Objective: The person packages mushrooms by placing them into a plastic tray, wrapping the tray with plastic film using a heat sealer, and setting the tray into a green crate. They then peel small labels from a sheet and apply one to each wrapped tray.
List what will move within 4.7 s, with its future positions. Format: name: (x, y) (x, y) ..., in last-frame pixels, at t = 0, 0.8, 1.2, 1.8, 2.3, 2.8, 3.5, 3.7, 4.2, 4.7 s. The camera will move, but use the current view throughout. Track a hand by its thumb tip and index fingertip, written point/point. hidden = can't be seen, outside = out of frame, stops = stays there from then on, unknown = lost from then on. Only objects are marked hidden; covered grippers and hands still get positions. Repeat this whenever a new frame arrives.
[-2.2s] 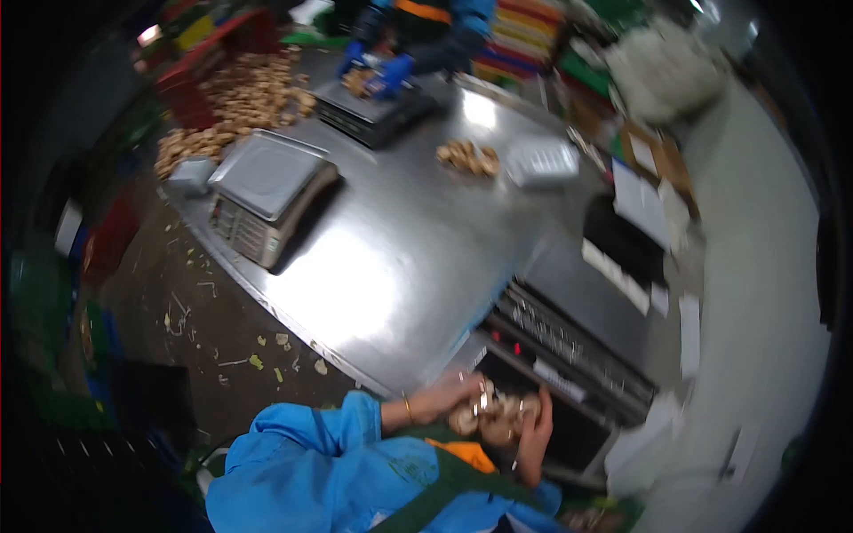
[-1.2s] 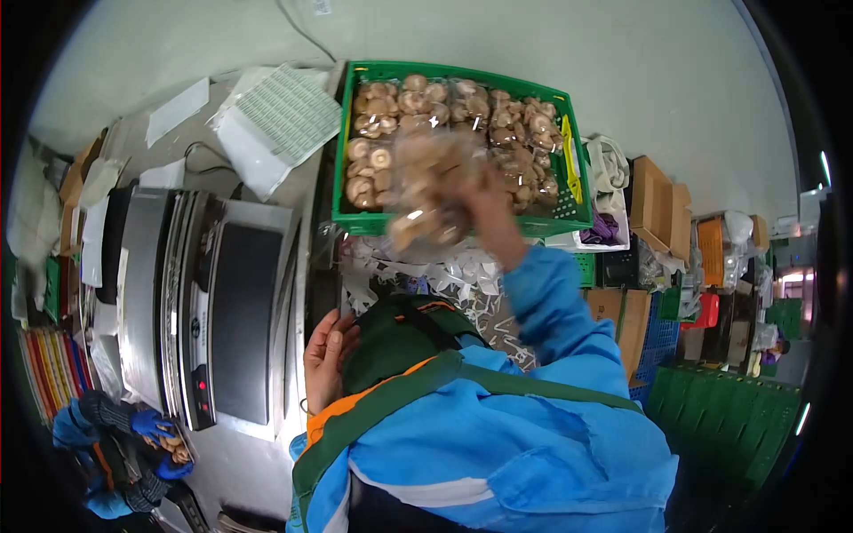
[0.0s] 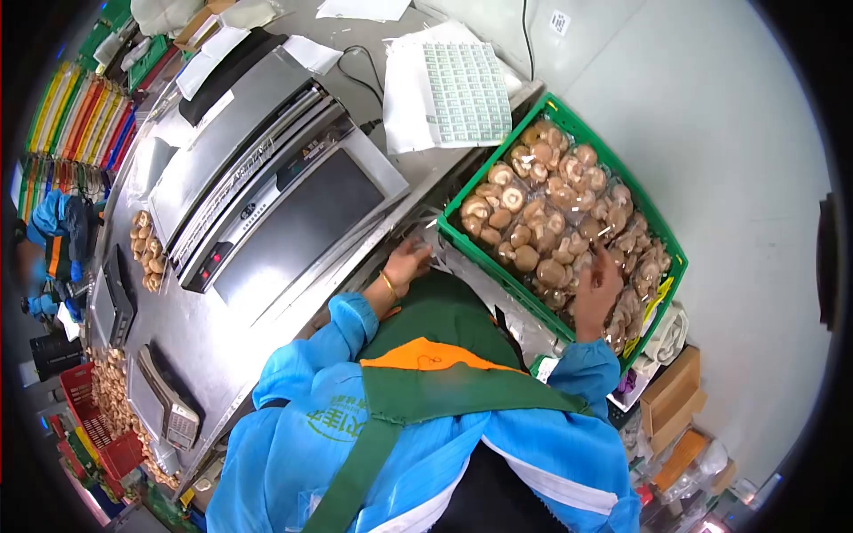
sheet of small green labels: (456, 93) (442, 95) (433, 113) (417, 129) (385, 153) (426, 191) (435, 232) (442, 254) (473, 274) (492, 285)
left hand: (431, 245)/(421, 239) (424, 200)/(432, 193) (431, 135)/(424, 120) (429, 160)/(421, 136) (385, 189)/(380, 168) (356, 214)/(317, 162) (351, 248)/(337, 223) (341, 249)/(337, 247) (357, 243)/(354, 247) (387, 244)/(387, 246)
right hand: (587, 266)/(602, 252) (493, 101)/(507, 93) (504, 121)/(505, 96) (451, 117)/(445, 109) (512, 190)/(516, 186) (520, 129)/(516, 95) (521, 188)/(509, 167) (526, 195)/(521, 187) (549, 205)/(552, 209) (567, 221)/(568, 216)

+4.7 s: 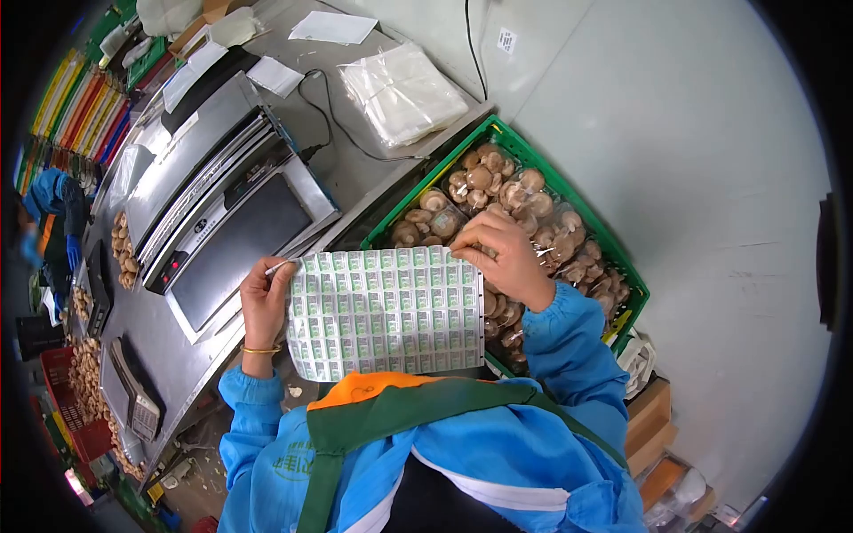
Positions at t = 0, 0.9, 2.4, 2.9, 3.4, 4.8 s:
sheet of small green labels: (386, 312) (353, 318) (394, 334) (407, 325) (440, 335) (464, 337)
left hand: (289, 267)/(291, 268) (259, 297)/(261, 298) (299, 297)/(302, 298) (318, 280)/(318, 280) (376, 274)/(374, 271) (410, 272)/(408, 270)
right hand: (461, 251)/(463, 246) (516, 197)/(518, 190) (549, 190)/(555, 175) (527, 284)/(536, 283) (483, 295)/(481, 283) (598, 257)/(603, 251)

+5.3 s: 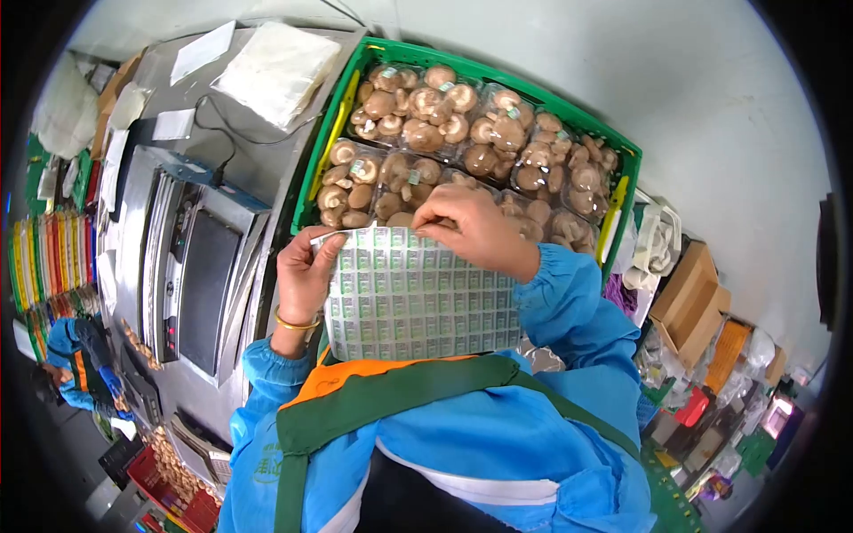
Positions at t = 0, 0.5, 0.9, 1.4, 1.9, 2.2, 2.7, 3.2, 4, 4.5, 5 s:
sheet of small green labels: (420, 296) (417, 301) (408, 295) (415, 299) (442, 297) (444, 297) (361, 203) (247, 87) stops
small green label: hidden hidden (516, 197) (525, 220) stops
small green label: hidden hidden hidden hidden hidden hidden (579, 168) (595, 162) (613, 156) hidden hidden
left hand: (341, 242)/(339, 237) (350, 240)/(349, 237) (321, 243)/(324, 245) (335, 239)/(337, 240) (379, 232)/(378, 225) (395, 230)/(391, 224) (258, 184)/(262, 180) (211, 158)/(180, 156) (321, 150)/(307, 142) stops
right hand: (425, 235)/(421, 224) (430, 249)/(431, 236) (517, 211)/(520, 197) (589, 224)/(594, 222) (571, 214)/(576, 204) (469, 237)/(465, 225) (587, 173)/(585, 169) (606, 162)/(611, 157) (618, 166)/(624, 149) (620, 159)/(623, 160) (626, 165)/(627, 164)

